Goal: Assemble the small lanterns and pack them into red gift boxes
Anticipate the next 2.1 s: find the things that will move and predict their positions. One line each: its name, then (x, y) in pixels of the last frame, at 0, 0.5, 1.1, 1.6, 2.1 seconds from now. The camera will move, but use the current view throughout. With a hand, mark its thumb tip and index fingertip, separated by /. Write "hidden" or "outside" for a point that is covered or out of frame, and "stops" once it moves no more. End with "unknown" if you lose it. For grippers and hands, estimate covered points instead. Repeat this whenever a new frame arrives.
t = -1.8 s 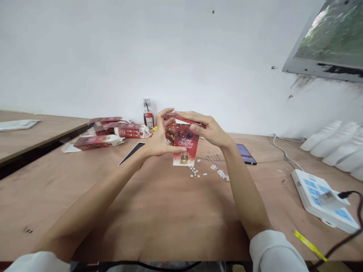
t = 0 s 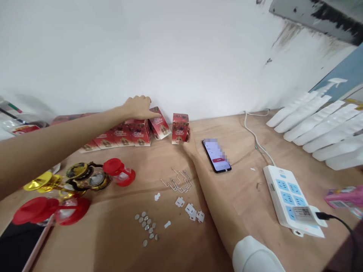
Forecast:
red gift box: (180, 128) (180, 127) (175, 129) (172, 126) (172, 125)
red gift box: (159, 123) (160, 129) (159, 131) (157, 130) (156, 129)
left hand: (160, 116)/(149, 104) (164, 131)/(161, 110) (162, 133)/(160, 113) (148, 137)/(154, 110) (145, 128)/(146, 110)
right hand: (175, 139)/(185, 123) (176, 136)/(183, 122) (171, 142)/(175, 125) (164, 144)/(171, 125) (166, 134)/(179, 118)

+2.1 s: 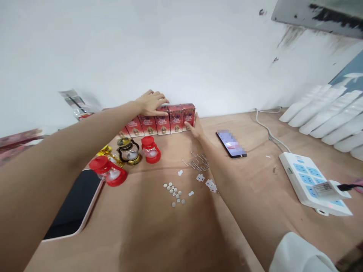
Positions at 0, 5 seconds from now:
left hand: (169, 115)/(168, 103) (158, 253)/(170, 223)
right hand: (185, 123)/(194, 111) (185, 233)/(190, 203)

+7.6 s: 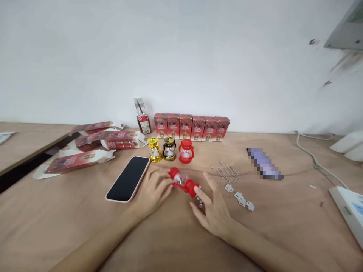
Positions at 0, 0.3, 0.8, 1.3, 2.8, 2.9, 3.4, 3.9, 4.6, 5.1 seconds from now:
small red lantern: (184, 183) (192, 189) (208, 171) (197, 168) (189, 180) (190, 179) (197, 171) (196, 170) (196, 166) (192, 172)
left hand: (170, 183)/(174, 182) (186, 198)/(193, 198) (190, 186)/(189, 182) (187, 183)/(188, 183) (185, 183)/(183, 184) (183, 182)/(179, 184) (195, 188)/(196, 184) (190, 180)/(188, 183) (185, 177)/(187, 179) (189, 173)/(189, 173)
right hand: (197, 200)/(193, 186) (197, 195)/(194, 179) (199, 172)/(202, 161) (196, 171)/(194, 162) (191, 181)/(187, 167) (192, 180)/(189, 166) (195, 173)/(199, 160) (196, 174)/(199, 160) (198, 171)/(199, 160) (197, 176)/(194, 163)

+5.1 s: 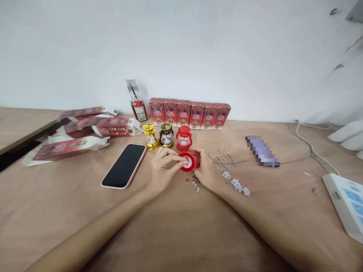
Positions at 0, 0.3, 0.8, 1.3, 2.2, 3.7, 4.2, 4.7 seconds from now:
small red lantern: (189, 160) (189, 161) (194, 154) (194, 154) (193, 159) (196, 153) (192, 157) (194, 157)
silver button battery: (190, 168) (190, 168) (190, 168) (191, 169) (190, 157) hidden hidden hidden
left hand: (186, 161)/(186, 160) (186, 161)/(185, 159) (187, 168)/(186, 163) (190, 169)/(189, 170) (188, 157)/(188, 156) (206, 166)/(210, 164) (227, 174)/(229, 178) (213, 155)/(214, 160)

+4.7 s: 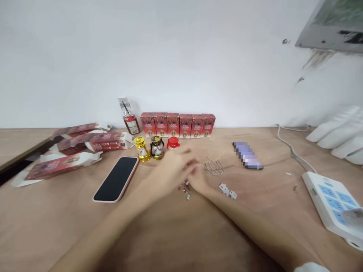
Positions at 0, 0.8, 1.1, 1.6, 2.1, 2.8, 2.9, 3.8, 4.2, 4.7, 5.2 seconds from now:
small red lantern: (183, 166) (185, 166) (186, 166) (190, 163) (188, 162) (183, 168) (180, 172) (169, 180) (169, 182) (169, 182) (171, 179)
white plastic battery cover: hidden (172, 162) (172, 179) (171, 207) (149, 233) (159, 225) (157, 226) (147, 197) (152, 207) (154, 203) (165, 195)
left hand: (195, 165)/(198, 169) (176, 163)/(175, 163) (186, 168)/(179, 168) (188, 170)/(187, 170) (146, 239)/(153, 239) (159, 218)/(160, 201) (160, 219)/(158, 209) (150, 195)/(145, 198) (159, 207)/(155, 209) (157, 206)/(158, 207) (160, 203)/(172, 202)
right hand: (186, 167)/(182, 160) (182, 169)/(186, 160) (181, 169)/(185, 158) (185, 168)/(187, 158) (184, 167)/(189, 158) (176, 174)/(181, 164) (173, 178)/(178, 166) (178, 183)/(170, 170) stops

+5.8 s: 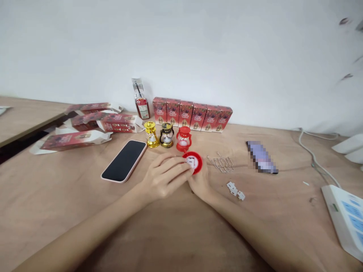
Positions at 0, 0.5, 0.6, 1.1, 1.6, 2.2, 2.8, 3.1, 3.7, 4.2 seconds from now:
small red lantern: (192, 162) (191, 164) (191, 163) (188, 165) (186, 165) (186, 168) (190, 164) stops
left hand: (185, 175)/(195, 175) (188, 174)/(195, 173) (188, 172)/(194, 170) (189, 168)/(187, 157) (188, 169)/(189, 156) (190, 171)/(193, 160) (193, 178)/(186, 165) (193, 176)/(186, 165) (191, 177)/(189, 165) (191, 177)/(190, 165)

